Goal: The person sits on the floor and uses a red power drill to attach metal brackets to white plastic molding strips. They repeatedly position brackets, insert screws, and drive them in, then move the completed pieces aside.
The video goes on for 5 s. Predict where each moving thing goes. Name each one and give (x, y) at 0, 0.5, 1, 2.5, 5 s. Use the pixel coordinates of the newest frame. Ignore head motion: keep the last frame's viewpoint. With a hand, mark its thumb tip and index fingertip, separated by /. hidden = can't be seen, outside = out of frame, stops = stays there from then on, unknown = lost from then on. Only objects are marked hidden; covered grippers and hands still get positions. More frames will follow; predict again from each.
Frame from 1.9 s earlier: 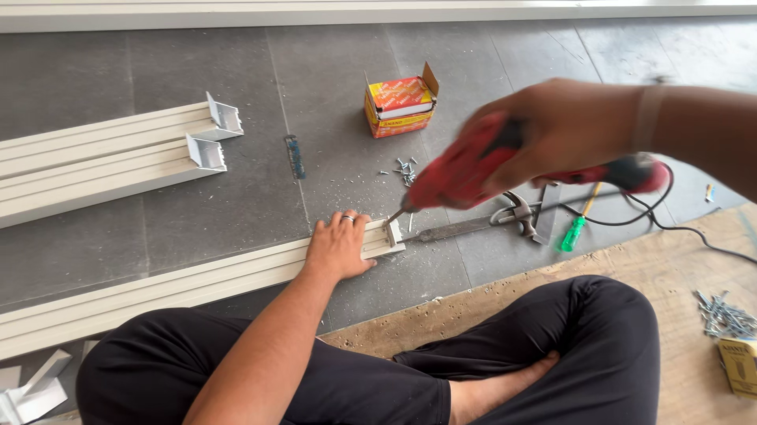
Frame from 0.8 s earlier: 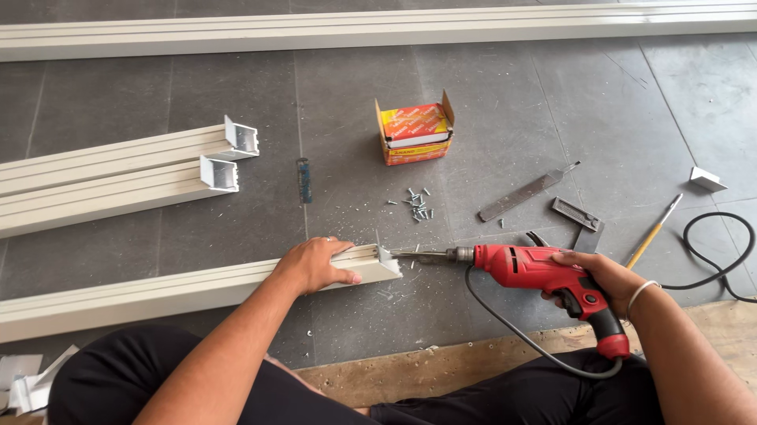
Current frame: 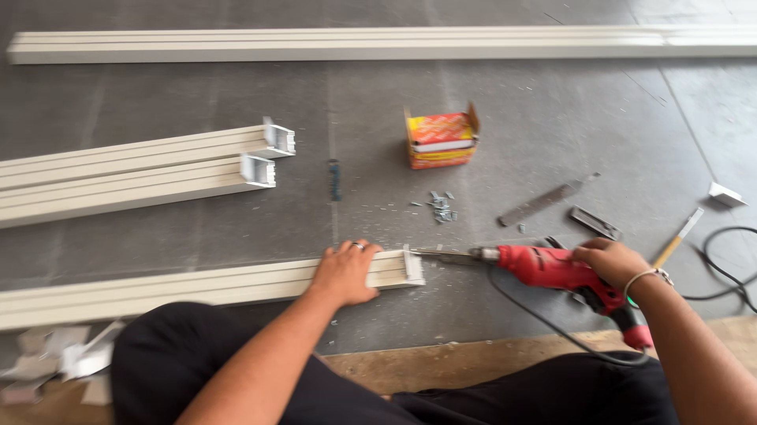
red power drill: (551, 269) (649, 255) stops
long white molding strip: (207, 287) (23, 300) outside (217, 280) (253, 240)
claw hammer with flat metal handle: (455, 259) hidden hidden (514, 292) (542, 111)
left hand: (374, 295)/(378, 250) (170, 218)/(143, 208) (95, 278)/(113, 286) (149, 277)/(144, 289) (8, 261)/(34, 258)
right hand: (571, 254)/(578, 252) (403, 280)/(386, 235) (414, 262)/(398, 223) (510, 302)/(502, 279) (549, 231)/(550, 164)

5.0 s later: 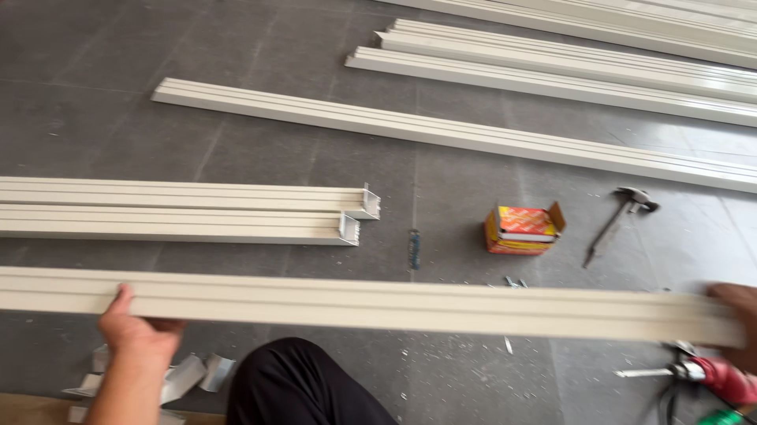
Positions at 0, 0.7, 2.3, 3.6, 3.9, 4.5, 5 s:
long white molding strip: (355, 303) (331, 118) hidden (429, 311) (435, 314) (328, 313) (278, 338)
left hand: (125, 283)/(138, 281) (76, 111)/(158, 90) unknown
right hand: (650, 348)/(649, 281) (649, 163)/(685, 82) unknown

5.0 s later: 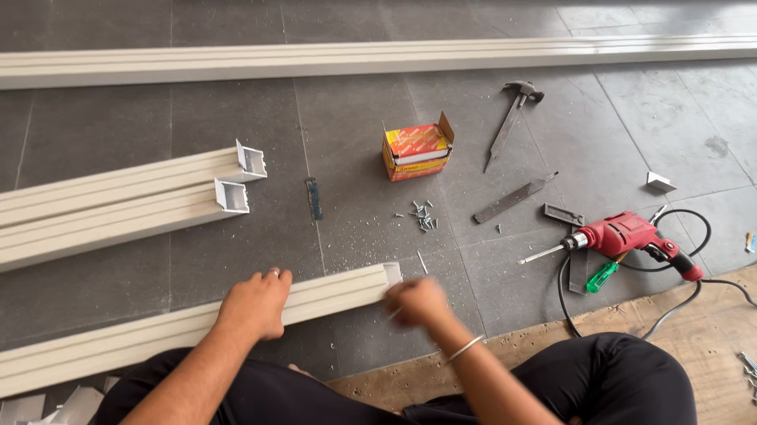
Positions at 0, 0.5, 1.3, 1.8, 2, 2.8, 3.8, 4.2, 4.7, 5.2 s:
long white molding strip: (195, 328) (220, 313) (243, 302) (231, 313) (162, 329) (221, 318) stops
claw hammer with flat metal handle: (510, 119) (510, 119) (508, 117) (481, 190) (461, 216) (468, 211) stops
small metal angle bracket: hidden hidden hidden hidden hidden outside (402, 311) (394, 305) (436, 271) (435, 280)
left hand: (268, 319)/(279, 285) (285, 309)/(294, 277) (344, 311)/(339, 269) (344, 315)/(337, 270) (298, 284)/(286, 257) outside/(30, 424) (405, 306)/(401, 305) (398, 300)/(390, 299) (395, 287)/(407, 284) (396, 289)/(400, 282)
right hand: (393, 291)/(389, 298) (428, 265)/(435, 267) (479, 160)/(497, 167) (453, 239)/(466, 252) (438, 257)/(451, 267) (422, 251)/(430, 248) (420, 302)/(415, 288) (428, 273)/(424, 274) (441, 280)/(435, 271) (438, 283)/(438, 283)

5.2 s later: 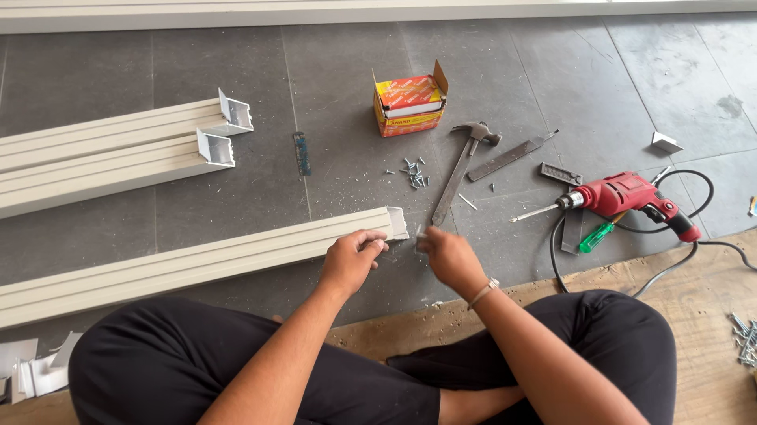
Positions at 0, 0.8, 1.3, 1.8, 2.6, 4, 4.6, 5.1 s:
small metal angle bracket: (421, 237) (417, 243) (416, 247) (423, 244) (412, 238) (405, 238) stops
left hand: (379, 243)/(384, 237) (398, 248)/(399, 253) (386, 247)/(389, 252) (407, 262)/(404, 242) (388, 236)/(389, 235) (383, 236)/(396, 234) (388, 232)/(393, 234) (387, 234)/(387, 235)
right hand: (424, 240)/(423, 240) (424, 247)/(410, 246) (424, 245)/(413, 247) (433, 245)/(415, 245) (417, 239)/(407, 239) (413, 240)/(400, 238) (417, 237)/(405, 237) (410, 239)/(402, 243)

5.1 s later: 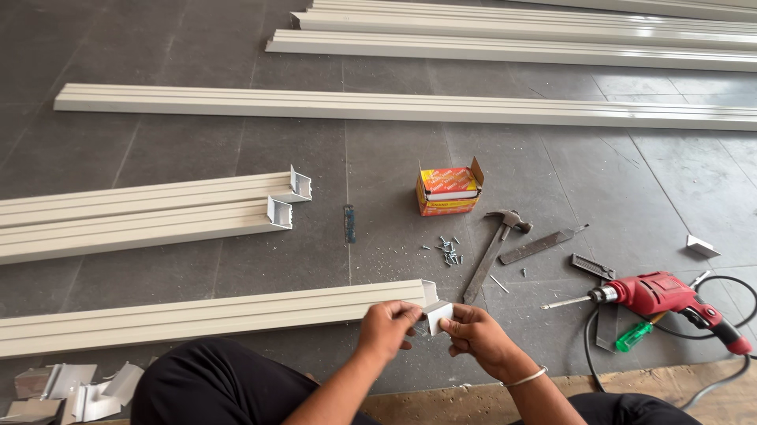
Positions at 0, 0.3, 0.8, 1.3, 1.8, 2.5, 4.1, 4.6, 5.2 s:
small metal angle bracket: (438, 316) (432, 309) (437, 306) (425, 305) (428, 318) (420, 308) (419, 324) (425, 321) (432, 315)
left hand: (420, 312)/(420, 313) (425, 315)/(412, 303) (427, 321)/(421, 299) (418, 309)/(413, 298) (410, 301)/(417, 301) (413, 309)/(407, 309) unknown
right hand: (442, 320)/(433, 323) (432, 315)/(428, 315) (438, 316)/(433, 312) (439, 310)/(434, 304) (444, 314)/(441, 311) (453, 302)/(451, 303) (431, 341)/(429, 341) (424, 328)/(420, 322) (432, 313)/(449, 320)

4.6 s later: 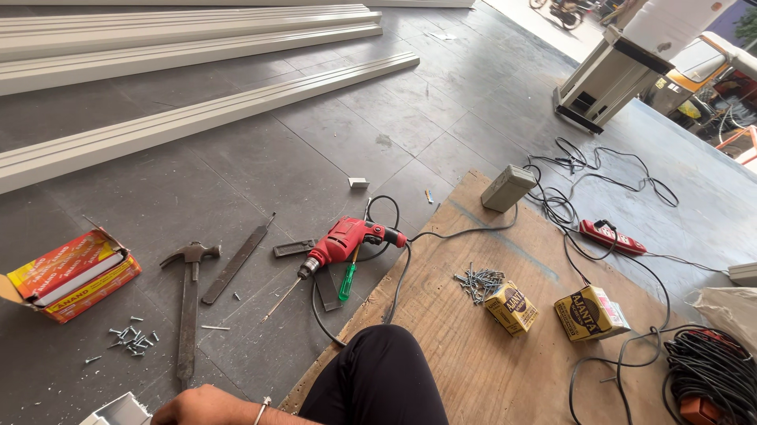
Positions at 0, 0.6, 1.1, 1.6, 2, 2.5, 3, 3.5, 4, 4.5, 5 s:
long white molding strip: (112, 414) (112, 414) outside outside outside outside outside outside outside outside outside
small metal angle bracket: outside outside (167, 412) outside (142, 404) outside outside outside outside outside outside
right hand: outside outside/(161, 414) (166, 413)/(170, 396) outside/(153, 423) (144, 411)/(154, 385) outside outside outside outside (106, 389)/(119, 375) (214, 351)/(208, 350)

